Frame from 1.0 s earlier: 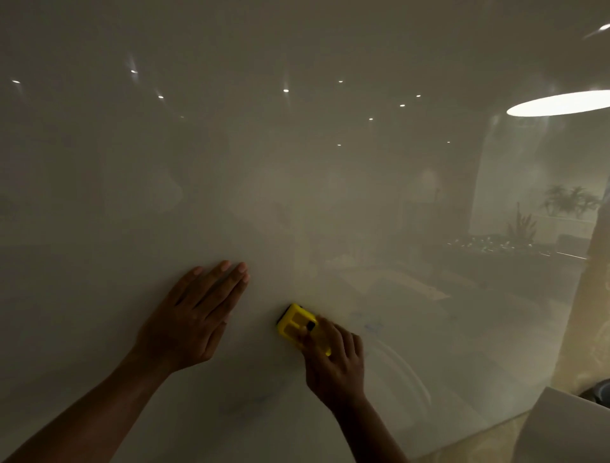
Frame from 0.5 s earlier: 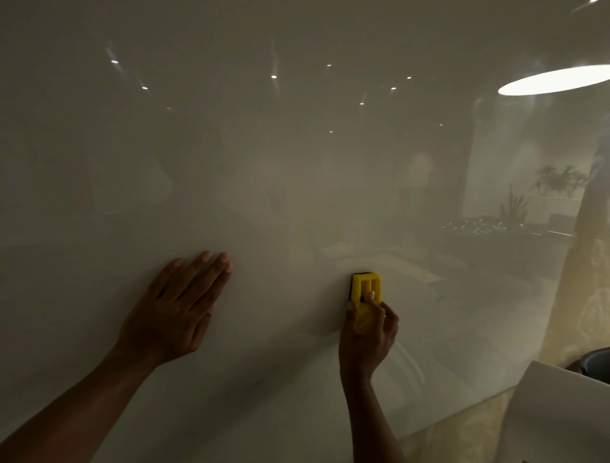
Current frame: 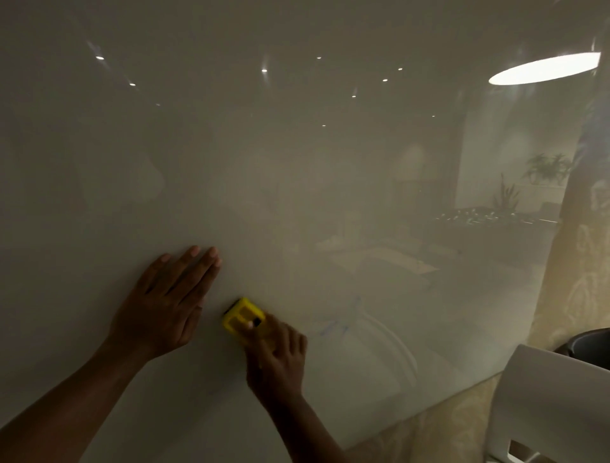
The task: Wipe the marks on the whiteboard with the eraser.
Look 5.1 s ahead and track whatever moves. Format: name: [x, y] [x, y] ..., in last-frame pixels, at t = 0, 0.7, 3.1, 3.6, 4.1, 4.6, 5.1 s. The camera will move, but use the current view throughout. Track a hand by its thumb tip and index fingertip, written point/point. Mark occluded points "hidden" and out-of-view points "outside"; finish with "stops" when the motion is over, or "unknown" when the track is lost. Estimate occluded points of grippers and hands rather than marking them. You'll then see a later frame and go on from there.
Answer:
yellow whiteboard eraser: [251, 324] [333, 319] hidden hidden [350, 357] [139, 425] [156, 351]
left hand: [197, 296]/[209, 256] [127, 292]/[150, 255] unknown
right hand: [250, 344]/[249, 322] [331, 323]/[343, 318] unknown

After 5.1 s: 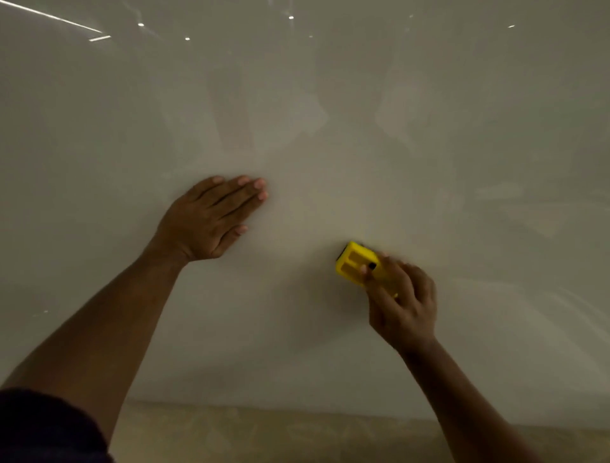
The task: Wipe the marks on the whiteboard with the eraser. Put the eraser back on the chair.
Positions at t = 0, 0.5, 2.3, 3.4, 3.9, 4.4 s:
yellow whiteboard eraser: [370, 270] [320, 239] [411, 307] [241, 303] [334, 404] outside
left hand: [243, 214]/[256, 179] [204, 202]/[188, 162] [200, 203]/[186, 161] [135, 258]/[116, 218] [265, 379]/[250, 335] outside
right hand: [371, 284]/[361, 265] [321, 254]/[316, 234] [375, 300]/[398, 292] [236, 317]/[233, 317] [344, 434]/[326, 420] outside

